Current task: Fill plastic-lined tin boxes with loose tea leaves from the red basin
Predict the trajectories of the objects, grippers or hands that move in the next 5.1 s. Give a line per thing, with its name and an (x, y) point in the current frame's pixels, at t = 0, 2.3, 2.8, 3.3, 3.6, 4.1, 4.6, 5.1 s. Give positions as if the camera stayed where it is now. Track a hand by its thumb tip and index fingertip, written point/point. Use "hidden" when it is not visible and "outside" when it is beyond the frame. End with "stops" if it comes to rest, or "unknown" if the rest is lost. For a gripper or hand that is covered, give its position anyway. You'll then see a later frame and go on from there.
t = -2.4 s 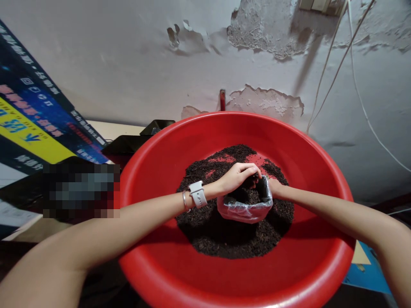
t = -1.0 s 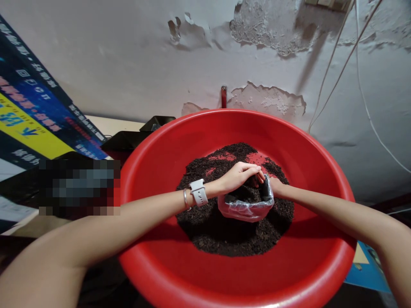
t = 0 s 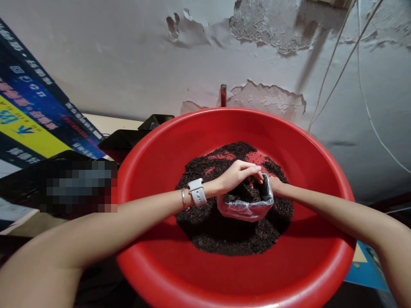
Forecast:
handful of dark tea leaves: (251, 180) (249, 174) (249, 176) (251, 181) hidden hidden hidden (237, 155)
right hand: (260, 187)/(259, 186) (247, 165)/(244, 171) (247, 167)/(242, 171) (249, 170)/(242, 190) (269, 142)/(257, 150) (264, 169)/(271, 168) (238, 154)/(242, 152) (244, 151)/(243, 153)

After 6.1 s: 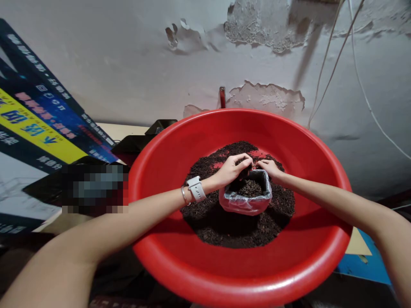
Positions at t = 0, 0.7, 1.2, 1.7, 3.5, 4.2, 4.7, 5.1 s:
handful of dark tea leaves: (243, 169) (243, 171) (243, 170) (243, 171) (255, 174) hidden hidden hidden
left hand: (254, 161)/(251, 168) (252, 162)/(250, 171) (251, 159)/(249, 168) (252, 160)/(250, 169) (267, 164)/(268, 172) (239, 189)/(242, 192) (236, 195)/(239, 199) (237, 191)/(244, 193)
right hand: (257, 164)/(256, 167) (252, 172)/(252, 174) unknown

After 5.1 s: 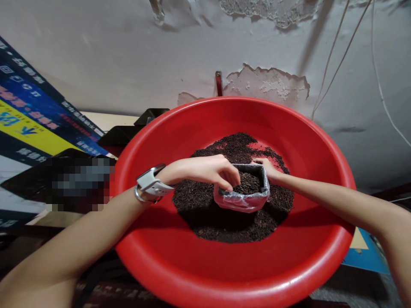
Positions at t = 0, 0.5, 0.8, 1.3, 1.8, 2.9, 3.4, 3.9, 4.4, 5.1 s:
handful of dark tea leaves: hidden hidden hidden (245, 167) (233, 165) (236, 166) (254, 173) (245, 178) hidden hidden
left hand: (232, 188)/(239, 190) (226, 189)/(233, 196) (236, 176)/(238, 181) (227, 137)/(232, 143) (219, 134)/(224, 135) (220, 138)/(226, 138) (222, 140)/(227, 141) (222, 139)/(227, 141) (222, 139)/(226, 141) (224, 142)/(229, 145)

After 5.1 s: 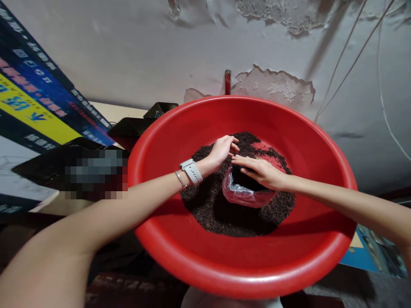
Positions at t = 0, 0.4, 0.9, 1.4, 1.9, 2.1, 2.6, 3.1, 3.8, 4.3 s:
clear plastic liner bag: (248, 192) (248, 192) (248, 192) (248, 192) (248, 192) (248, 192) (248, 192) (248, 192) (254, 176) (256, 168)
handful of dark tea leaves: hidden hidden hidden (248, 159) (256, 155) (255, 162) (258, 164) hidden hidden hidden
left hand: (233, 140)/(238, 142) (240, 151)/(241, 153) (246, 158)/(246, 160) (242, 147)/(242, 148) (229, 132)/(232, 136) (229, 132)/(232, 137) (235, 136)/(236, 140) (240, 150)/(239, 158) (245, 161)/(240, 158) (231, 158)/(225, 157)
right hand: (242, 171)/(229, 165) (262, 137)/(261, 141) unknown

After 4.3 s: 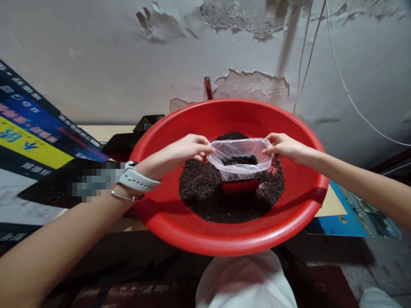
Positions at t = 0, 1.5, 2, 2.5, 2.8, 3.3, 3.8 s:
left hand: (217, 154)/(212, 154) (231, 136)/(225, 140) (223, 119)/(224, 127) (207, 128)/(211, 133) (205, 126)/(209, 130) stops
right hand: (262, 154)/(264, 146) (273, 117)/(273, 124) (246, 118)/(247, 122) (232, 148)/(230, 140) (223, 143)/(225, 138) (227, 157)/(223, 155) unknown

